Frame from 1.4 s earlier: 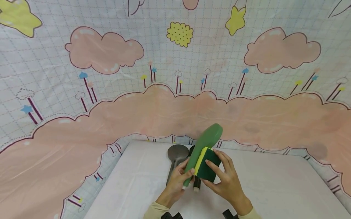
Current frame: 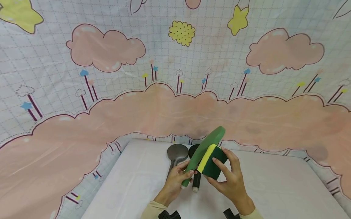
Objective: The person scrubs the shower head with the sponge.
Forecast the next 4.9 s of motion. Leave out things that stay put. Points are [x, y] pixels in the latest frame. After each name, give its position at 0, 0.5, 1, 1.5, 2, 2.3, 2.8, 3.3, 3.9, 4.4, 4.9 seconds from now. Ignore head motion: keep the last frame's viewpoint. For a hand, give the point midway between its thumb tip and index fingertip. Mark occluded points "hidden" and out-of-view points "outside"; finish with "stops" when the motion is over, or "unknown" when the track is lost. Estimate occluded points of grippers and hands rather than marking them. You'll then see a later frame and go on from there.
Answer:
yellow and green sponge: [212, 161] [217, 160] [221, 157] [223, 156] [223, 156] [225, 156] [226, 157] [228, 157] [233, 156] stops
left hand: [191, 166] [190, 165] [186, 165] [185, 165] [186, 164] [184, 165] [181, 166] [179, 167] [180, 169] stops
right hand: [207, 168] [211, 166] [216, 163] [218, 161] [218, 161] [221, 160] [220, 163] [224, 161] [230, 157] stops

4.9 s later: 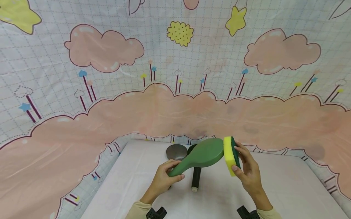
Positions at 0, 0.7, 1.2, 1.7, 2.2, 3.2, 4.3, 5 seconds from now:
yellow and green sponge: [231, 156] [235, 154] [234, 154] [233, 153] [234, 152] [234, 144] [230, 141] [222, 145]
left hand: [180, 169] [180, 172] [181, 170] [182, 170] [181, 171] [188, 172] [192, 172] [192, 167]
right hand: [229, 156] [234, 153] [231, 156] [228, 157] [231, 153] [229, 148] [223, 145] [215, 149]

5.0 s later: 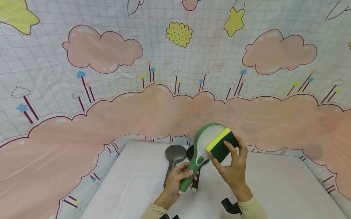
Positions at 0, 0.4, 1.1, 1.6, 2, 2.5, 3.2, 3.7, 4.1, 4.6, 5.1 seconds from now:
green shower head: [202, 152] [202, 151] [201, 148] [200, 149] [201, 150] [199, 148] [201, 149] [201, 149] [199, 147] [197, 146] [200, 148]
yellow and green sponge: [222, 145] [216, 150] [211, 153] [214, 151] [217, 151] [210, 156] [219, 151] [225, 149] [217, 153] [212, 155] [220, 151]
right hand: [215, 149] [209, 154] [205, 158] [208, 155] [209, 155] [203, 161] [211, 154] [218, 153] [210, 157] [206, 159] [213, 156]

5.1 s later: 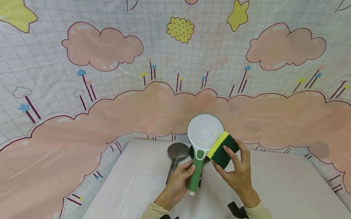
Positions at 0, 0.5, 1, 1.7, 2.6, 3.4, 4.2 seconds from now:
green shower head: [202, 147] [202, 145] [202, 144] [202, 144] [197, 143] [197, 144] [196, 141]
yellow and green sponge: [223, 150] [214, 158] [209, 166] [207, 168] [204, 172] [209, 165] [203, 176]
left hand: [194, 162] [194, 160] [194, 158] [194, 158] [191, 156] [191, 157] [190, 154]
right hand: [216, 155] [207, 162] [201, 173] [200, 174] [197, 179] [202, 172] [196, 183]

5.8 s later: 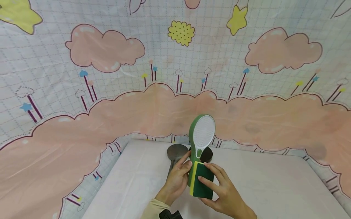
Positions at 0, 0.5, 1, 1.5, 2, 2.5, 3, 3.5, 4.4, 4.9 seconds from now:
green shower head: [199, 146] [198, 147] [201, 146] [203, 147] [207, 149] [215, 153] [225, 160] [228, 162] [225, 163] [225, 164]
yellow and green sponge: [202, 180] [203, 177] [207, 171] [208, 173] [224, 168] [241, 167] [250, 170] [255, 173] [256, 177] [255, 177]
left hand: [188, 156] [192, 159] [192, 160] [193, 159] [198, 159] [210, 163] [222, 169] [227, 172] [226, 172] [225, 174]
right hand: [195, 187] [196, 184] [199, 177] [201, 180] [217, 174] [232, 172] [242, 175] [246, 177] [247, 180] [247, 181]

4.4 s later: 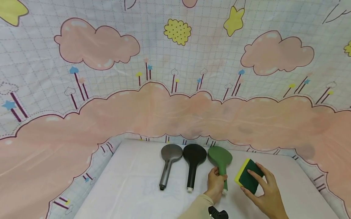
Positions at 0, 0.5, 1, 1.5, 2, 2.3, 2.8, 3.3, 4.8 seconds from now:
yellow and green sponge: [249, 176] [249, 177] [248, 172] [236, 170] [228, 168] [226, 168] [226, 168] [226, 169] [223, 161]
left hand: [220, 172] [219, 174] [213, 168] [193, 163] [188, 167] [189, 172] [186, 174] [185, 173] [185, 164]
right hand: [241, 180] [241, 181] [239, 176] [229, 174] [221, 172] [219, 171] [218, 172] [219, 172] [218, 164]

